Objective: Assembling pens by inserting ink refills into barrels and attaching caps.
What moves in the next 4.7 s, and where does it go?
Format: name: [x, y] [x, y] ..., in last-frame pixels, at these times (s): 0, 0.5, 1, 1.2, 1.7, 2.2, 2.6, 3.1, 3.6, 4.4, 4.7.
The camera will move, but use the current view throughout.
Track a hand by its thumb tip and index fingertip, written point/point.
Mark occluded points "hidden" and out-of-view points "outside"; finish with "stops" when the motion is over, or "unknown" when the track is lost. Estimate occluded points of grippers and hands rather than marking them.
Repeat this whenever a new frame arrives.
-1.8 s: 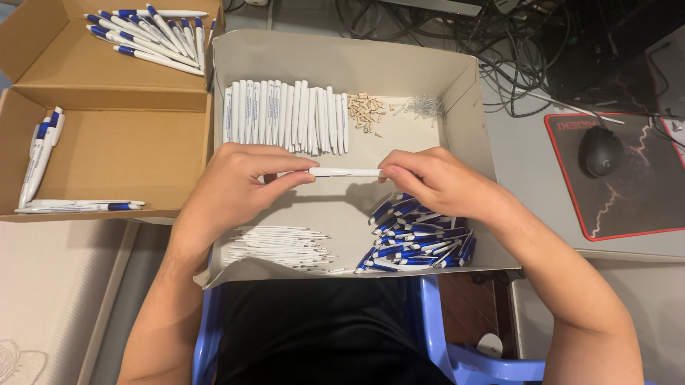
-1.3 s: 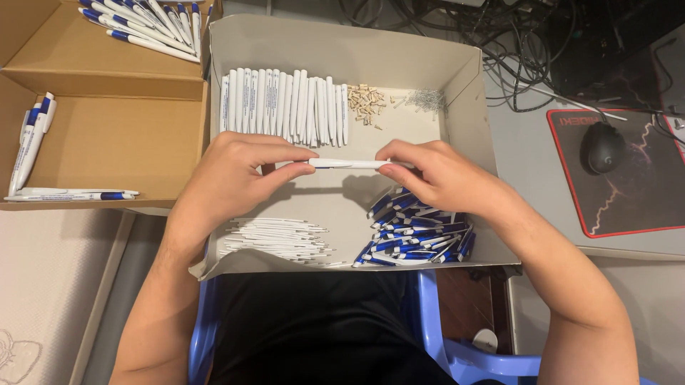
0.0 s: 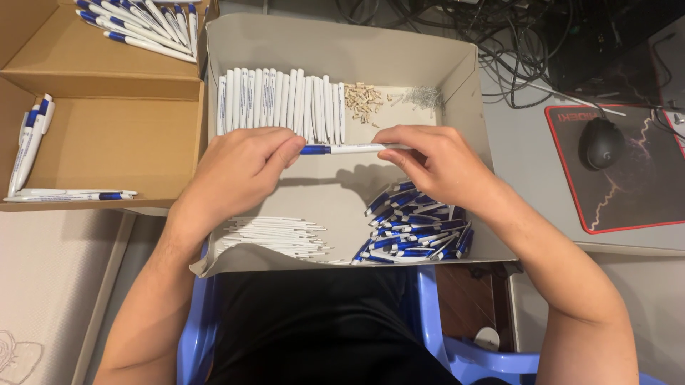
white pen barrel: [369, 149] [372, 146] [374, 143] [399, 124] [428, 109] [421, 119] [423, 120] [417, 137] [414, 140] [432, 146] [440, 142]
blue pen cap with clip: [314, 150] [316, 146] [318, 149] [307, 144] [363, 165] hidden hidden hidden hidden hidden hidden
thin white ink refill: hidden hidden hidden [350, 119] [386, 93] [379, 106] [379, 108] [367, 132] [363, 140] [342, 140] [322, 150]
left hand: [295, 137]/[282, 175] [310, 165]/[312, 136] [299, 157]/[310, 166] [287, 157]/[300, 148] [351, 169]/[357, 169] [420, 206]/[414, 207] [399, 206]/[386, 201] [353, 133]/[360, 126] [347, 141]/[346, 137] [283, 139]/[286, 146] [261, 146]/[266, 151]
right hand: [383, 148]/[368, 141] [388, 149]/[373, 141] [395, 142]/[379, 136] [415, 130]/[401, 118] [439, 119]/[425, 110] [433, 129]/[417, 120] [433, 127]/[419, 121] [431, 142]/[413, 133] [429, 149]/[420, 142] [445, 155]/[438, 151] [450, 152]/[442, 149]

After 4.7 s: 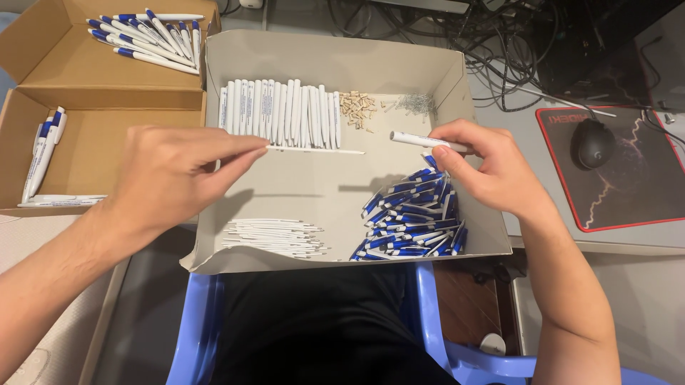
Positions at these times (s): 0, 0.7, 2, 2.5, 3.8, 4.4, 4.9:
white pen barrel: [427, 141] [427, 141] [390, 136] [436, 118] [456, 112] [262, 120] hidden
thin white ink refill: [315, 150] [269, 213] hidden hidden hidden hidden hidden
left hand: [257, 147]/[262, 152] [237, 204]/[230, 205] [317, 148]/[330, 147] [339, 106]/[339, 115] [428, 107]/[425, 95] [225, 96]/[224, 106] [208, 71]/[209, 87]
right hand: [437, 150]/[430, 148] [437, 147]/[422, 138] [404, 139]/[388, 132] [457, 125]/[439, 116] [462, 114]/[453, 106] [391, 144]/[385, 137] [379, 161]/[377, 160]

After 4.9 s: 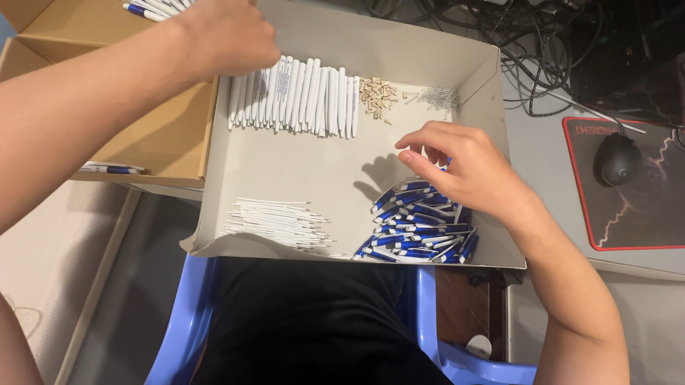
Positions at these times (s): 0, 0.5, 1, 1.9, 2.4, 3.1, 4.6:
white pen barrel: [50, 117] [50, 117] [133, 112] [276, 103] [394, 164] [395, 157] [386, 162]
blue pen cap with clip: [65, 73] [65, 73] [61, 74] [206, 122] [352, 161] [349, 153] [335, 159]
right hand: [404, 155]/[401, 153] [406, 153]/[396, 153] [404, 158]/[399, 164] [431, 140]/[404, 129] [411, 174]/[406, 180] [413, 164]/[410, 169] [402, 173]/[394, 158]

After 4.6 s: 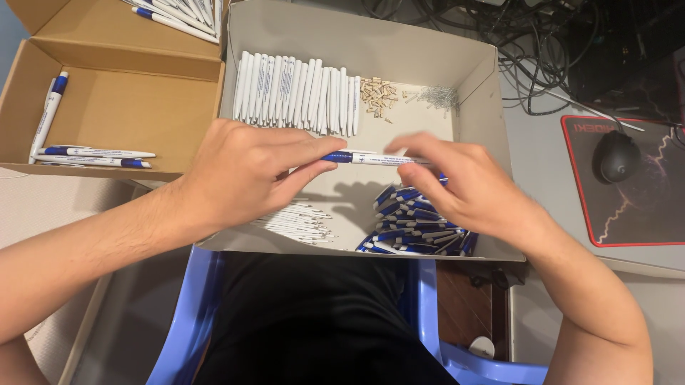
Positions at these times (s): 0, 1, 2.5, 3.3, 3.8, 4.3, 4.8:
white pen barrel: [387, 159] [385, 162] [392, 167] [398, 164] [421, 152] [412, 165] [448, 114]
blue pen cap with clip: [337, 156] [339, 159] [347, 166] [346, 162] [339, 153] [363, 159] [340, 167]
small beige pen plunger: hidden hidden hidden hidden [370, 164] [391, 163] [421, 112]
left hand: [331, 161]/[343, 146] [331, 160]/[345, 147] [332, 164]/[327, 176] [336, 165]/[340, 161] [332, 159]/[338, 154] [355, 167]/[357, 158] [330, 168]/[330, 159]
right hand: [403, 171]/[395, 156] [398, 171]/[391, 168] [400, 174]/[397, 163] [409, 168]/[408, 160] [426, 161]/[417, 150] [402, 170]/[389, 157] [437, 118]/[424, 112]

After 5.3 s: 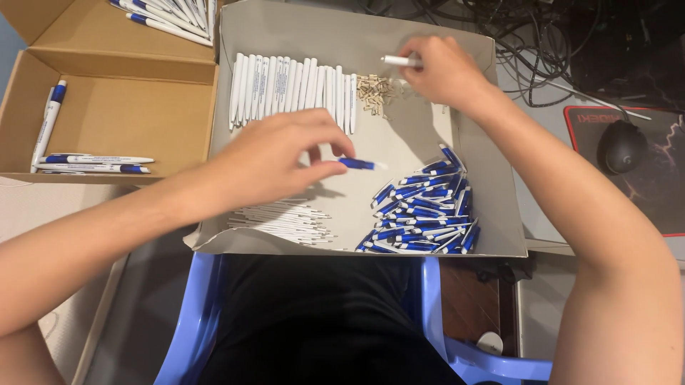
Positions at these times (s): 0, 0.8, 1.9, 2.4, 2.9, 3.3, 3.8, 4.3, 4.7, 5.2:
white pen barrel: [405, 61] [404, 97] [410, 127] [448, 124] [440, 151] [454, 126] [436, 87] [426, 79] [371, 64] [312, 92]
thin white ink refill: hidden hidden [371, 138] [363, 144] [361, 148] [333, 149] [281, 201] hidden hidden hidden
left hand: [344, 171]/[348, 163] [423, 230]/[421, 213] [341, 142]/[327, 157] [300, 154]/[297, 168] [296, 155]/[292, 170] [277, 154]/[269, 168] [251, 179]/[222, 192] [261, 167]/[245, 163] [221, 305]/[207, 314] [253, 272]/[261, 269]
right hand: [409, 68]/[402, 67] [414, 98]/[405, 95] [421, 127]/[410, 120] [452, 130]/[442, 118] [434, 146]/[416, 147] [443, 120]/[425, 123] [464, 85]/[467, 93] [424, 90]/[451, 85] [384, 76]/[394, 90] [307, 83]/[311, 60]

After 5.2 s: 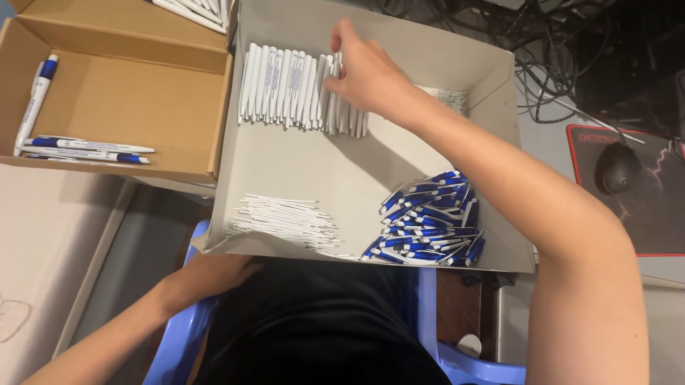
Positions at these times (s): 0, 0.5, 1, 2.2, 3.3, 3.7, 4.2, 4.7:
white and blue pen: [91, 145] [91, 145] [91, 145] [109, 146] [372, 151] [396, 166] [388, 171] [390, 172]
left hand: [253, 270]/[261, 267] [251, 274]/[259, 267] [224, 290]/[232, 288] [103, 146]/[106, 149] [323, 180]/[367, 141] [358, 180]/[379, 157] [339, 174]/[349, 163] [344, 182]/[359, 161]
right hand: [331, 81]/[336, 57] [361, 67]/[373, 70] [425, 113]/[428, 114] [418, 146]/[416, 155] [418, 165]/[403, 137] [416, 176]/[409, 189] [416, 170]/[390, 165] [418, 168]/[409, 184]

